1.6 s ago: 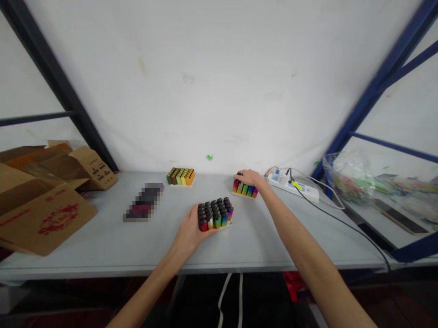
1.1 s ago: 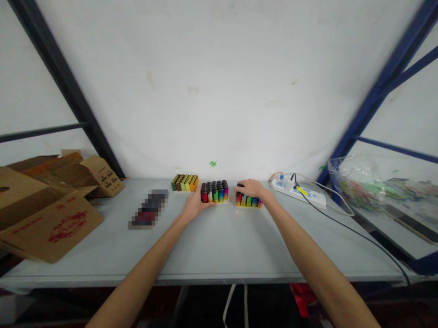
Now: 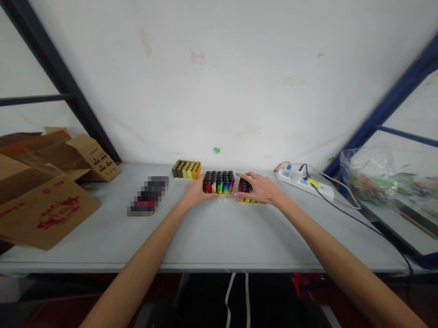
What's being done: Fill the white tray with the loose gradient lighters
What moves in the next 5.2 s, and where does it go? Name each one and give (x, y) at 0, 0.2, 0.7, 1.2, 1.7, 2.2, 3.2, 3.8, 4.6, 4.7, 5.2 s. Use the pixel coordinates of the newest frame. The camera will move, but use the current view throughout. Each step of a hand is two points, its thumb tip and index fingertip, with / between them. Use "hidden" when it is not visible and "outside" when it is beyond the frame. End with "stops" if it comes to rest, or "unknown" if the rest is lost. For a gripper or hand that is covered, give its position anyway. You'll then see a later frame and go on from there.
white lighter tray: (251, 196) (251, 196) (252, 195) (257, 190) (262, 198) (262, 201) stops
bunch of gradient lighters: (250, 191) (251, 191) (252, 190) (259, 187) (267, 193) (270, 201) (272, 201) (273, 204) (272, 197) stops
left hand: (218, 195)/(212, 173) (219, 194)/(212, 174) (221, 194)/(211, 173) (207, 179)/(204, 165) (273, 212)/(261, 182) (269, 218)/(267, 186) (270, 217)/(262, 183) (271, 216)/(262, 181) (270, 216)/(262, 182) stops
right hand: (237, 194)/(237, 174) (237, 192)/(242, 179) (236, 183)/(245, 177) (244, 174)/(252, 178) (251, 177)/(252, 189) (259, 178)/(257, 190) (264, 180)/(262, 184) (259, 182)/(255, 188) (271, 181)/(267, 188) stops

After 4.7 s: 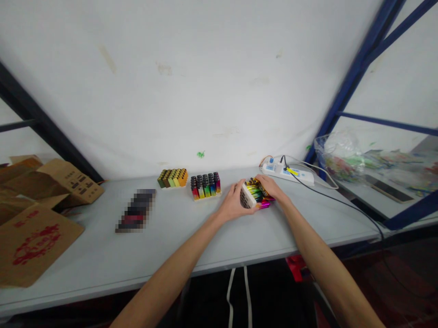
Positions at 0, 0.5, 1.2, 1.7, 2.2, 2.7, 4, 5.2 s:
white lighter tray: (248, 197) (248, 197) (246, 197) (245, 197) (244, 198) (246, 196) (242, 199) (194, 228)
bunch of gradient lighters: (260, 192) (260, 193) (267, 195) (270, 194) (267, 195) (275, 194) (275, 196) (272, 196)
left hand: (258, 210)/(247, 179) (256, 210)/(246, 180) (258, 212)/(246, 179) (255, 211)/(245, 179) (255, 211)/(244, 180) (256, 210)/(244, 178) (249, 214)/(242, 181) (195, 238)/(189, 221)
right hand: (258, 177)/(255, 184) (258, 179)/(254, 183) (249, 185)/(244, 188) (246, 187)/(242, 189) (253, 183)/(254, 191) (243, 191)/(241, 191) (241, 196)/(237, 191) (232, 206)/(230, 202)

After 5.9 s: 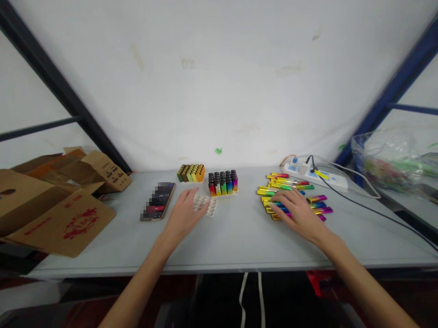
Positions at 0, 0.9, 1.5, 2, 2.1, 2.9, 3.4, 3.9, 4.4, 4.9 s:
white lighter tray: (223, 185) (225, 185) (231, 187) (242, 187) (243, 188) stops
left hand: (207, 201)/(199, 187) (223, 196)/(222, 165) (227, 194)/(225, 173) unknown
right hand: (274, 208)/(271, 203) (218, 189)/(218, 168) (219, 182)/(219, 172) (238, 167)/(240, 170) (242, 168)/(244, 172) (254, 174)/(253, 176) (252, 174)/(247, 177) (249, 177)/(248, 179) (261, 175)/(258, 179) (263, 174)/(260, 182)

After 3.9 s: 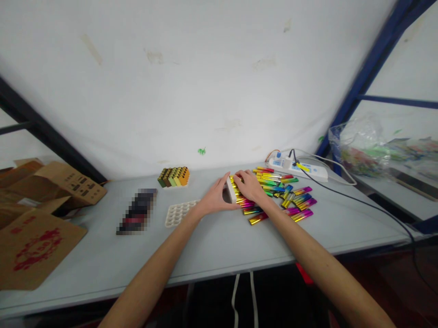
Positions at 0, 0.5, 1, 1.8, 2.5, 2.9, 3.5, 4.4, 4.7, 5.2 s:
white lighter tray: (230, 191) (230, 192) (230, 191) (230, 192) (225, 192) (226, 193) (222, 193) (184, 189) (176, 209) (187, 210)
left hand: (240, 208)/(231, 172) (240, 208)/(230, 172) (240, 208)/(230, 172) (241, 208)/(230, 172) (237, 209)/(229, 174) (238, 210)/(230, 175) (231, 209)/(226, 177) (203, 190)/(186, 184) (193, 207)/(174, 198) (190, 221)/(186, 207)
right hand: (234, 176)/(234, 178) (247, 173)/(244, 177) (249, 172)/(246, 179) (234, 181)/(233, 180) (236, 183)/(235, 184) (234, 182)/(231, 180) (230, 189)/(229, 186) (229, 185)/(228, 184) (227, 187)/(226, 186) (230, 183)/(228, 184)

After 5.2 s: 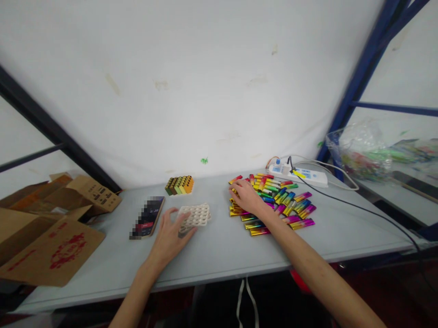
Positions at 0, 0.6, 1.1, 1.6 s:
white lighter tray: (192, 217) (199, 222) (203, 227) (209, 213)
left hand: (194, 227)/(191, 214) (197, 227)/(191, 216) (209, 243)/(205, 232) (214, 224)/(214, 206)

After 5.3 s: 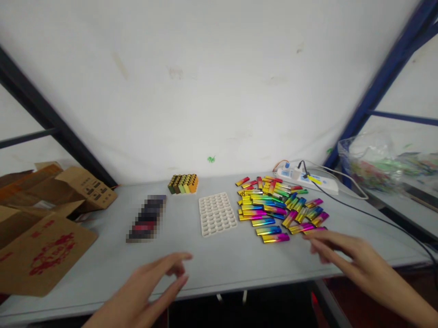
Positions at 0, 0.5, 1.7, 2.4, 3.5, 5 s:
green-gold gradient lighter: hidden hidden (262, 189) (238, 191) (205, 197) hidden
left hand: (182, 268)/(189, 248) (215, 200)/(215, 196) (222, 217)/(222, 200) (223, 216)/(222, 199) (207, 189)/(206, 190) unknown
right hand: (313, 248)/(304, 242) (265, 187)/(264, 187) (262, 180)/(260, 178) (234, 181)/(231, 194) (219, 197)/(218, 202) (242, 197)/(243, 197)

